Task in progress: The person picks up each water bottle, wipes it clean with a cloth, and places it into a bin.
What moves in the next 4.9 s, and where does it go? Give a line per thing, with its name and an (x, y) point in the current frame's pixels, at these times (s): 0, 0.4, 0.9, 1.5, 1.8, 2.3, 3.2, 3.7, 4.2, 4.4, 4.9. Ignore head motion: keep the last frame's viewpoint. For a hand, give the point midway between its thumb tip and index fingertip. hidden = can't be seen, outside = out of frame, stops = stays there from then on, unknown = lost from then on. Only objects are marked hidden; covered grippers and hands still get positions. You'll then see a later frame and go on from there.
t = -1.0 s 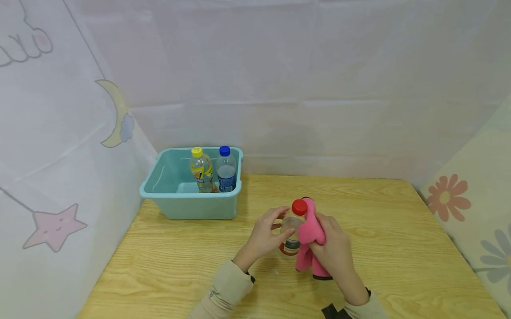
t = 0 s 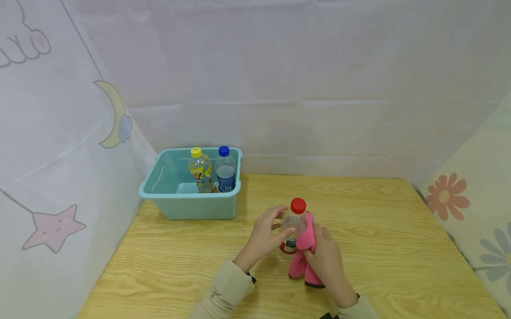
pink cloth with black trim: (306, 249) (305, 256) (308, 264) (314, 257) (317, 253) (315, 243) (308, 238) (307, 243) (304, 252) (305, 256) (306, 261)
left hand: (297, 218) (297, 218) (295, 218) (296, 220) (295, 220) (291, 210) (293, 212) (292, 212) (291, 212) stops
right hand: (313, 237) (310, 241) (309, 249) (318, 242) (322, 238) (321, 228) (313, 222) (313, 228) (308, 236) (306, 239) (306, 245)

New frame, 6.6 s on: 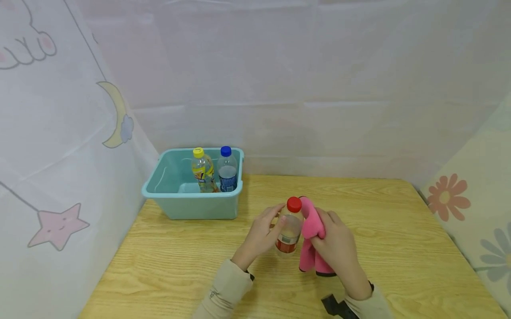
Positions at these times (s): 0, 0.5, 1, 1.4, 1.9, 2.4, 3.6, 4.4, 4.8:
pink cloth with black trim: (313, 238) (307, 237) (306, 242) (304, 243) (302, 249) (306, 258) (317, 243) (310, 235) (307, 237)
right hand: (318, 222) (314, 221) (313, 225) (312, 228) (309, 234) (310, 244) (324, 230) (315, 221) (313, 221)

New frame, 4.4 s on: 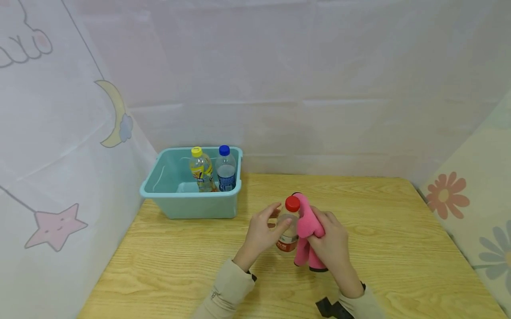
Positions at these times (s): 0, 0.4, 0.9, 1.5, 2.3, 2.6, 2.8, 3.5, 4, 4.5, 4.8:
pink cloth with black trim: (309, 234) (306, 236) (305, 241) (303, 248) (306, 255) (308, 249) (311, 243) (313, 231) (304, 232) (301, 233) (300, 237)
left hand: (292, 213) (291, 213) (292, 213) (290, 214) (290, 213) (291, 214) (291, 214) (283, 208) (289, 211) stops
right hand: (314, 220) (312, 220) (313, 225) (311, 234) (311, 241) (315, 236) (318, 232) (320, 218) (311, 219) (308, 219) (308, 223)

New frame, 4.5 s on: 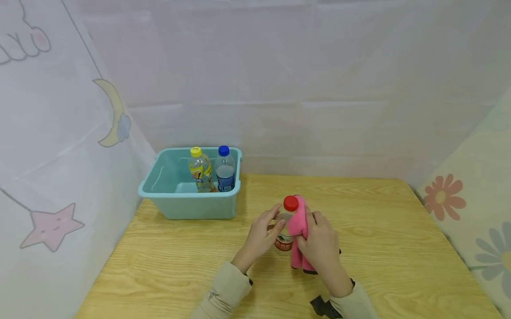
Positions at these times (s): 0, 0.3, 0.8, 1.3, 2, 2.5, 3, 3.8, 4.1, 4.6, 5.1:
pink cloth with black trim: (301, 235) (300, 238) (300, 247) (302, 257) (305, 256) (313, 249) (314, 243) (303, 238) (301, 241) (300, 250) (303, 259)
right hand: (307, 220) (308, 224) (308, 232) (304, 242) (310, 242) (319, 235) (321, 229) (311, 224) (310, 226) (310, 235) (306, 244)

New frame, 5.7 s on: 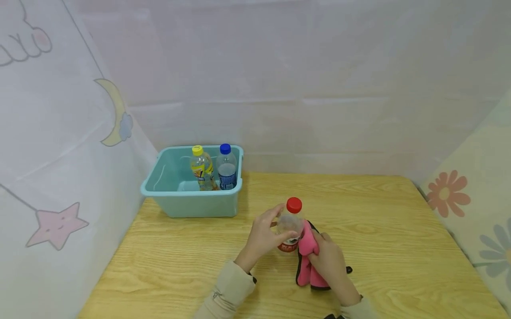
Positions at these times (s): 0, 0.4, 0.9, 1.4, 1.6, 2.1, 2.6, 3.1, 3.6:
clear water bottle with red cap: (291, 227) (285, 226) (273, 224) (258, 223) (251, 222) (231, 222) (217, 224) (206, 220) (195, 212)
pink cloth with black trim: (311, 256) (330, 253) (329, 255) stops
left hand: (298, 220) (292, 219) (279, 217) (261, 217) (253, 216) (232, 215) (216, 218) (204, 216) (196, 207)
right hand: (316, 243) (336, 246) (320, 261) (319, 238) (314, 229) (289, 209) (262, 196) (248, 184) (242, 181)

